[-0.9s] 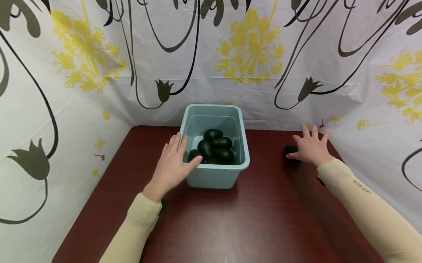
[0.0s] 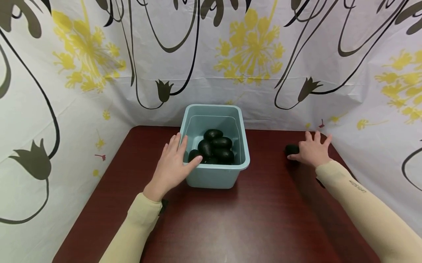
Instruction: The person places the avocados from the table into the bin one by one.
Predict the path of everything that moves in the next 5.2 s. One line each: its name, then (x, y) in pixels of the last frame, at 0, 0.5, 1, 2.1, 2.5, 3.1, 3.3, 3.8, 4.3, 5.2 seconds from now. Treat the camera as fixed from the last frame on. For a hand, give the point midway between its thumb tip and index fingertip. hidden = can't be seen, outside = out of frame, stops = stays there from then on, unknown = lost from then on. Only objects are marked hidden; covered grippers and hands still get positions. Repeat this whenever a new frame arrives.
dark green avocado: (294, 152) (294, 152) (296, 153) (288, 153) (283, 151) (278, 151) (275, 151) (271, 149) (269, 143) (263, 129)
right hand: (298, 155) (301, 157) (302, 155) (294, 153) (290, 152) (284, 152) (282, 152) (277, 149) (275, 144) (270, 131)

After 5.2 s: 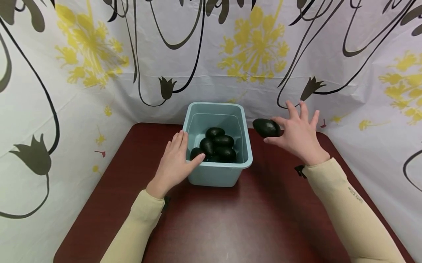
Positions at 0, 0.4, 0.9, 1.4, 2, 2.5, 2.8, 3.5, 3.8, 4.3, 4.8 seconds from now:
dark green avocado: (266, 128) (261, 122) (254, 120) (249, 119) (243, 119) (235, 120) (230, 124) (222, 129) (219, 132) (216, 133) (213, 134)
right hand: (274, 130) (268, 124) (261, 121) (255, 120) (249, 120) (241, 121) (236, 124) (228, 130) (225, 132) (223, 132) (218, 132)

